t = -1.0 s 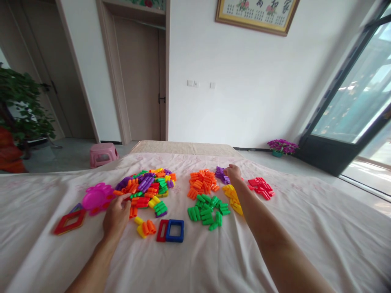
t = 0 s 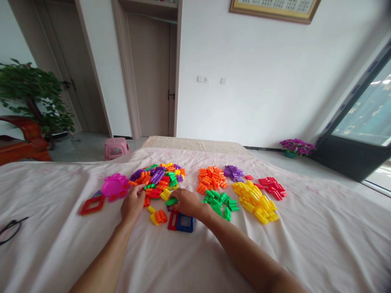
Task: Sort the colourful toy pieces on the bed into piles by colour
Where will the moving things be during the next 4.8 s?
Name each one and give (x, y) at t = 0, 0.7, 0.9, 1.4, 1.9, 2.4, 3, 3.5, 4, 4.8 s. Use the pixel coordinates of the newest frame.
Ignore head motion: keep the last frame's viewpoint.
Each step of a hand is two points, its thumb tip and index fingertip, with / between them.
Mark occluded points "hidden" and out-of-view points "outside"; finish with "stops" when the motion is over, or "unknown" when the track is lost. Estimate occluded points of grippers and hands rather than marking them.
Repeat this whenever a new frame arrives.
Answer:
green toy block: (172, 201) (212, 196) (212, 196) hidden hidden hidden hidden hidden hidden hidden
purple toy block: (173, 206) (173, 206) (173, 206) (173, 206) (179, 197) (234, 170) hidden hidden hidden hidden
yellow toy block: (166, 195) (166, 195) (166, 195) (166, 195) (166, 195) (166, 195) (166, 195) (166, 197) (191, 183) hidden
right hand: (170, 209)/(169, 200) (212, 184)/(216, 190) (213, 187)/(212, 191) (187, 196)/(184, 197) (178, 199)/(179, 196) (234, 173)/(235, 168) (187, 193)/(181, 190) (170, 207)/(165, 201) (198, 183)/(195, 182) (233, 180)/(229, 182)

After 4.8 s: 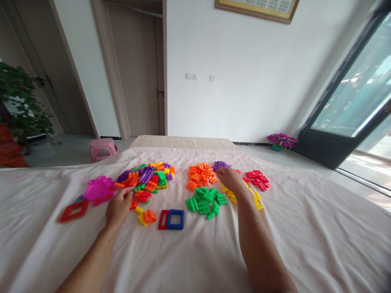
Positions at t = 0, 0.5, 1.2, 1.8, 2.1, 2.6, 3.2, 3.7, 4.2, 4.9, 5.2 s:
orange toy block: (149, 216) (149, 216) (182, 177) hidden hidden hidden hidden hidden hidden hidden hidden
yellow toy block: (142, 220) (142, 220) (142, 220) (142, 220) (143, 217) (154, 202) (227, 174) hidden hidden hidden hidden
small yellow toy peg: (139, 210) (139, 210) (139, 210) (139, 210) (139, 210) (139, 210) (139, 210) (139, 210) (139, 210) (209, 187) (235, 179)
right hand: (221, 175)/(217, 177) (156, 218)/(145, 210) (186, 179)/(182, 174) (165, 197)/(159, 197) (144, 224)/(144, 212) (157, 206)/(153, 198) (228, 176)/(228, 171) (215, 170)/(212, 167) (146, 222)/(139, 217) (195, 177)/(194, 181) (237, 182)/(237, 185)

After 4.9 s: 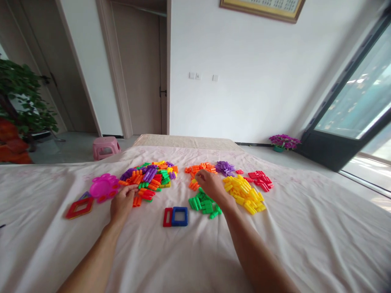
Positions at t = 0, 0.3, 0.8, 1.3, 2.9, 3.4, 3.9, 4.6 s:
small yellow toy peg: (212, 187) (237, 179) hidden hidden hidden hidden hidden hidden
red toy block: (147, 194) (147, 194) (147, 194) (148, 194) (262, 176) hidden hidden hidden
left hand: (133, 190)/(137, 186) (134, 190)/(137, 187) (134, 190)/(137, 186) (134, 188)/(137, 185) (140, 188)/(142, 188) (126, 187)/(127, 186) stops
right hand: (198, 176)/(197, 180) (240, 182)/(240, 185) (205, 186)/(203, 188) (148, 199)/(153, 194) (265, 175)/(265, 179) (188, 197)/(183, 192) (178, 206)/(172, 205) (176, 205)/(176, 209)

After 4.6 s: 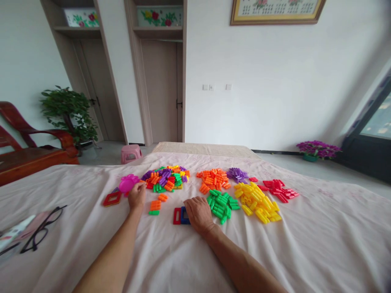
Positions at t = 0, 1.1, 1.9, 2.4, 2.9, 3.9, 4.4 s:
orange toy block: (162, 198) (162, 198) (161, 196) (181, 188) (203, 172) hidden hidden
orange three-peg toy block: (155, 206) (155, 206) (155, 206) (155, 206) (155, 206) (162, 206) (205, 172)
right hand: (186, 204)/(186, 208) (182, 206)/(182, 209) (164, 199)/(165, 198) (183, 191)/(186, 191) (202, 175)/(202, 177) (167, 212)/(162, 206) (207, 177)/(206, 168)

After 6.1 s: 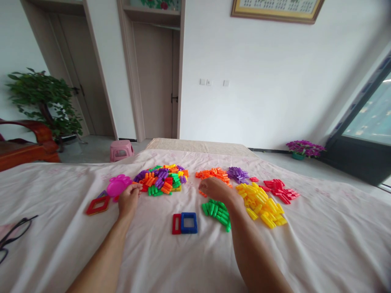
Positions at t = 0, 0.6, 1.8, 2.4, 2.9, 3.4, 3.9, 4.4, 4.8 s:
red toy block: hidden hidden (169, 185) (169, 185) (169, 185) (177, 194) (213, 168) (268, 185) hidden
left hand: (139, 189)/(141, 185) (140, 189)/(143, 186) (140, 184)/(140, 177) (149, 174)/(152, 174) (146, 181)/(150, 178) (142, 191)/(145, 186) stops
right hand: (204, 187)/(201, 193) (172, 199)/(165, 190) (186, 188)/(181, 184) (186, 192)/(180, 187) (187, 194)/(182, 185) (179, 197)/(179, 192) (215, 169)/(214, 167) (271, 179)/(272, 174) (202, 180)/(196, 175)

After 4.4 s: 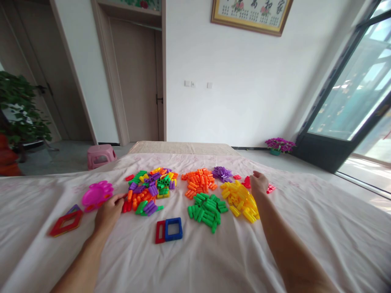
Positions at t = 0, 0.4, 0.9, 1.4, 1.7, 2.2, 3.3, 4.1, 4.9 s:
purple toy block: (172, 186) (172, 186) (172, 187) (211, 169) hidden hidden hidden hidden hidden
purple toy block: (150, 208) (150, 208) (150, 208) (150, 208) (150, 208) (150, 208) (150, 208) (147, 213) (216, 170)
right hand: (251, 176)/(252, 170) (187, 182)/(181, 177) (175, 189)/(172, 187) (212, 172)/(210, 167) (218, 168)/(216, 162) (161, 196)/(154, 185) unknown

